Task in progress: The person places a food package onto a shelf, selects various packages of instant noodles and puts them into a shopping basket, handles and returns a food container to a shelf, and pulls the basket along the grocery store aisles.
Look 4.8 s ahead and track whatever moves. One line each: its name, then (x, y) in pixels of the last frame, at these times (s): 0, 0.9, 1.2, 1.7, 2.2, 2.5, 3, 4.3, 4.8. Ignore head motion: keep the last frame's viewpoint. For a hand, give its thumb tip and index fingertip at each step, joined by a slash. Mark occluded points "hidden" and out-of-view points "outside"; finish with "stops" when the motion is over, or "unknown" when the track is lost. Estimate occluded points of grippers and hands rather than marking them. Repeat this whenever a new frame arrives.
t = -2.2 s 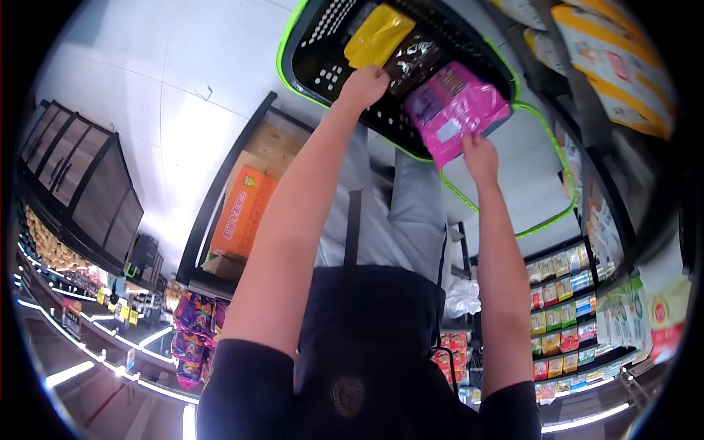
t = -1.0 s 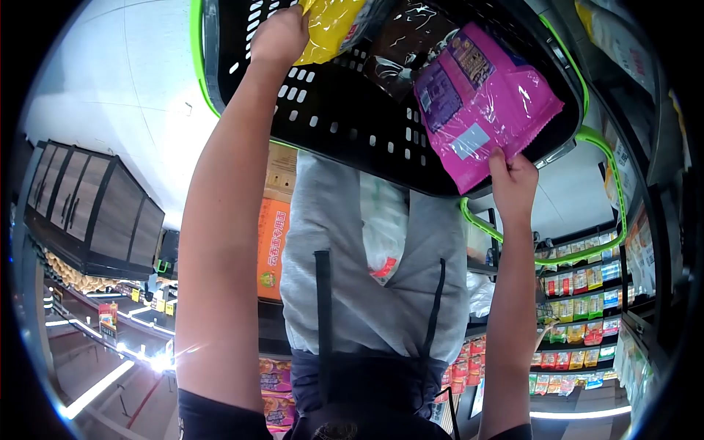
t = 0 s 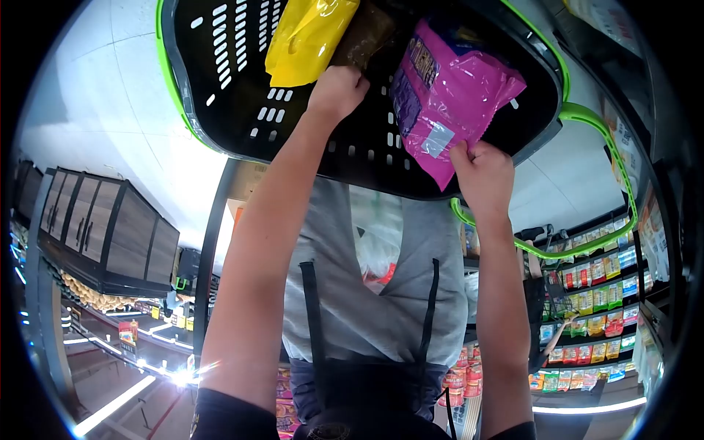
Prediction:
black shopping basket with green handle: (363, 88) (363, 88) (363, 88) (363, 88) (363, 88) (363, 88) (363, 88) (423, 202) (337, 219)
pink instant noodle multipack: (453, 99) (454, 101) (436, 76) (425, 68) (424, 49) (417, 55) stops
dark brown noodle multipack: (366, 35) (366, 35) (352, 27) (362, 21) (358, 18) (346, 35) stops
left hand: (365, 78)/(355, 81) (355, 51)/(346, 64) (358, 42)/(348, 55) (363, 44)/(353, 41) (358, 56)/(344, 48) (335, 129)/(336, 126) (267, 239)/(264, 229) (397, 370)/(395, 362) outside
right hand: (459, 145)/(466, 160) (464, 139)/(473, 157) (435, 101)/(442, 110) (408, 80)/(427, 82) (419, 69)/(431, 56) (498, 216)/(501, 207) (458, 296)/(454, 288) (570, 368)/(563, 362) (460, 425)/(461, 411)

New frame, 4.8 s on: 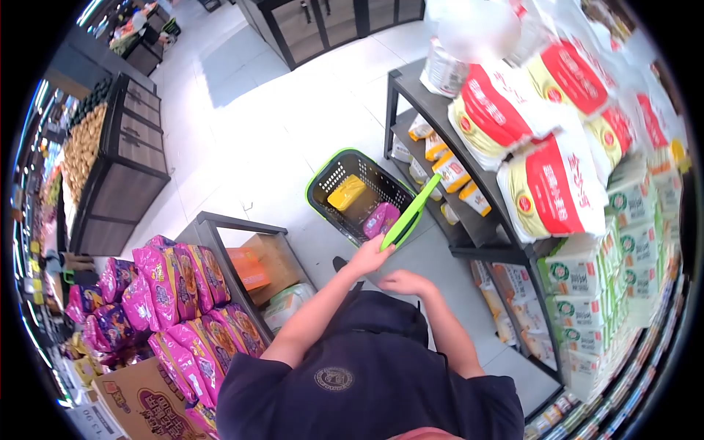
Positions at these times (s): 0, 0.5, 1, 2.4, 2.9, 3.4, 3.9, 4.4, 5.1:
black shopping basket with green handle: (361, 200) (347, 204) (332, 171) (269, 116) (271, 102) (286, 93) (291, 75) (298, 61) hidden
left hand: (394, 246)/(388, 245) (387, 259)/(383, 255) (379, 212)/(376, 212) (258, 138)/(257, 146) (277, 106)/(276, 108) (290, 65)/(288, 65) (320, 22)/(319, 26) (332, 18)/(331, 22) (373, 6)/(370, 10)
right hand: (384, 290)/(382, 285) (418, 240)/(410, 219) (413, 194)/(412, 185) (281, 120)/(283, 116) (282, 98)/(281, 95) (361, 61)/(362, 63) (368, 30)/(370, 32) (396, 30)/(396, 32) (420, 60)/(418, 64)

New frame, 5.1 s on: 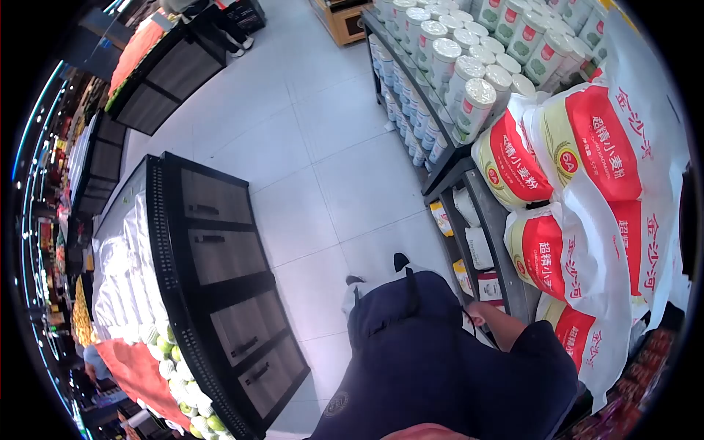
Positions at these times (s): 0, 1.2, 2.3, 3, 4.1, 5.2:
black shopping basket with green handle: hidden (401, 365) (391, 312) (365, 294) (382, 319) (382, 319)
white cylindrical noodle pack: (473, 110) (473, 110) (469, 117) (357, 116) (207, 256) (296, 358)
left hand: (342, 362)/(347, 366) (325, 150)/(328, 151) (464, 116)/(476, 100) (350, 76)/(381, 71) (182, 266)/(185, 266) (273, 387)/(288, 383)
right hand: (462, 318)/(466, 321) (394, 309)/(390, 311) (368, 220)/(370, 228) (347, 189)/(353, 203) (177, 255)/(189, 254) (265, 377)/(281, 370)

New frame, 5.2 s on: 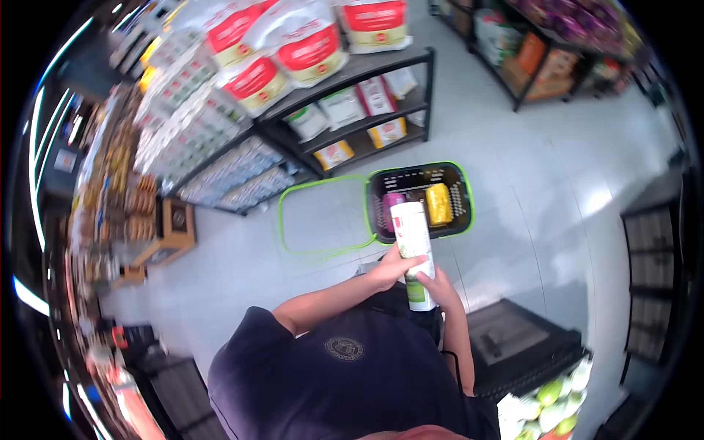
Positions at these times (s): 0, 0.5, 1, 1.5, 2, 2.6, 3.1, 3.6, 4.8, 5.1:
black shopping basket with green handle: (424, 201) (424, 201) (424, 201) (424, 201) (424, 201) (424, 201) (424, 201) (424, 201) (424, 201) (389, 194)
white cylindrical noodle pack: (415, 255) (350, 274) (234, 281) (200, 243) (187, 221) (223, 142) (232, 98) (233, 104) (225, 109) (225, 109)
left hand: (424, 260)/(423, 245) (345, 295)/(332, 267) (219, 294)/(211, 284) (181, 254)/(174, 242) (171, 226)/(171, 211) (175, 202)/(178, 198) (182, 187)/(185, 186) (188, 185)/(191, 183) (191, 210)/(194, 211) (186, 228)/(187, 231)
right hand: (418, 277)/(418, 264) (345, 310)/(343, 276) (226, 307)/(227, 283) (193, 261)/(192, 247) (181, 227)/(184, 209) (203, 153)/(216, 148) (216, 115)/(225, 104) (222, 122)/(230, 107) (263, 234)/(273, 236) (273, 225)/(285, 231)

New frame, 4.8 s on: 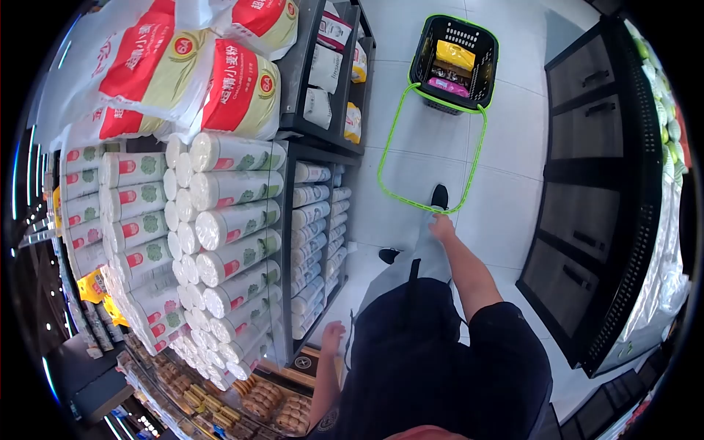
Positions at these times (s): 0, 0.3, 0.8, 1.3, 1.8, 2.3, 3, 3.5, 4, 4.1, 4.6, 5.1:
black shopping basket with green handle: (453, 64) (454, 65) (461, 55) (466, 46) (461, 0) outside outside outside outside outside outside outside
left hand: (339, 326)/(340, 324) (366, 344)/(368, 345) (381, 234)/(369, 227) (447, 142)/(442, 135) (442, 45)/(441, 45) outside outside outside outside outside outside outside
right hand: (430, 225)/(436, 216) (420, 210)/(430, 202) (451, 192)/(455, 188) (477, 156)/(480, 153) (474, 57)/(479, 56) (495, 3)/(497, 2) outside outside outside outside outside outside

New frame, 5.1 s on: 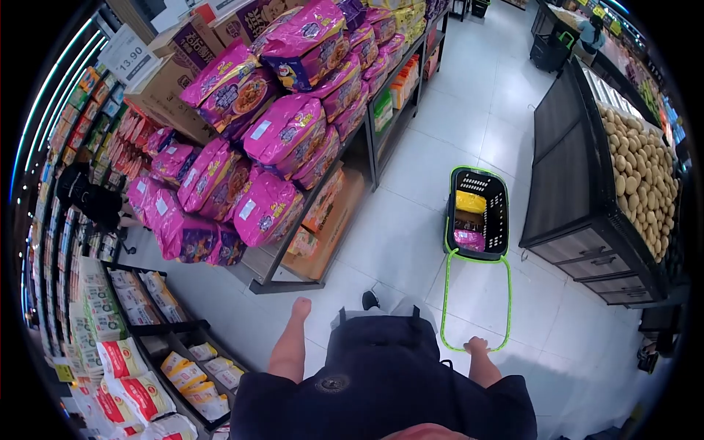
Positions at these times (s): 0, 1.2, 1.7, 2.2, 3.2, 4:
pale yellow noodle multipack: hidden outside outside outside (508, 166) (502, 183)
left hand: (309, 301)/(312, 306) outside outside outside (498, 162)/(498, 161) (491, 192)/(480, 188)
right hand: (466, 345)/(472, 342) (476, 190)/(473, 192) (467, 175)/(464, 176) (467, 168)/(465, 170) (499, 175)/(505, 173) (493, 180)/(494, 183)

